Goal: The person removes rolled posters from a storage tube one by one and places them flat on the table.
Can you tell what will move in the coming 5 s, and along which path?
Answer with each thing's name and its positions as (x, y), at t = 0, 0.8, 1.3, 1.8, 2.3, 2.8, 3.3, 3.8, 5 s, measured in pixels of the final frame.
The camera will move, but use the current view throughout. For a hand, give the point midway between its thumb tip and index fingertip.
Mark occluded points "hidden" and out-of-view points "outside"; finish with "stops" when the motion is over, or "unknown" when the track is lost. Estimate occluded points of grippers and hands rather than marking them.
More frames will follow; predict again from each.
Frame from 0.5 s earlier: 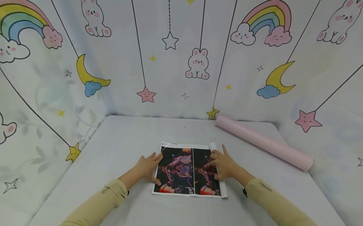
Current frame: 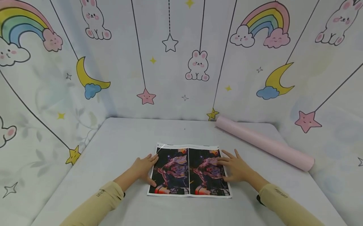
poster with two dark photos: (189, 171) (189, 172) (190, 172) (189, 164) (190, 156) (192, 158) (194, 161) stops
left hand: (158, 172) (158, 172) (157, 172) (165, 162) (182, 172) (178, 172) (179, 177) (179, 180) (178, 180)
right hand: (220, 171) (223, 173) (223, 173) (217, 175) (211, 183) (201, 176) (207, 154) (210, 148) (210, 147)

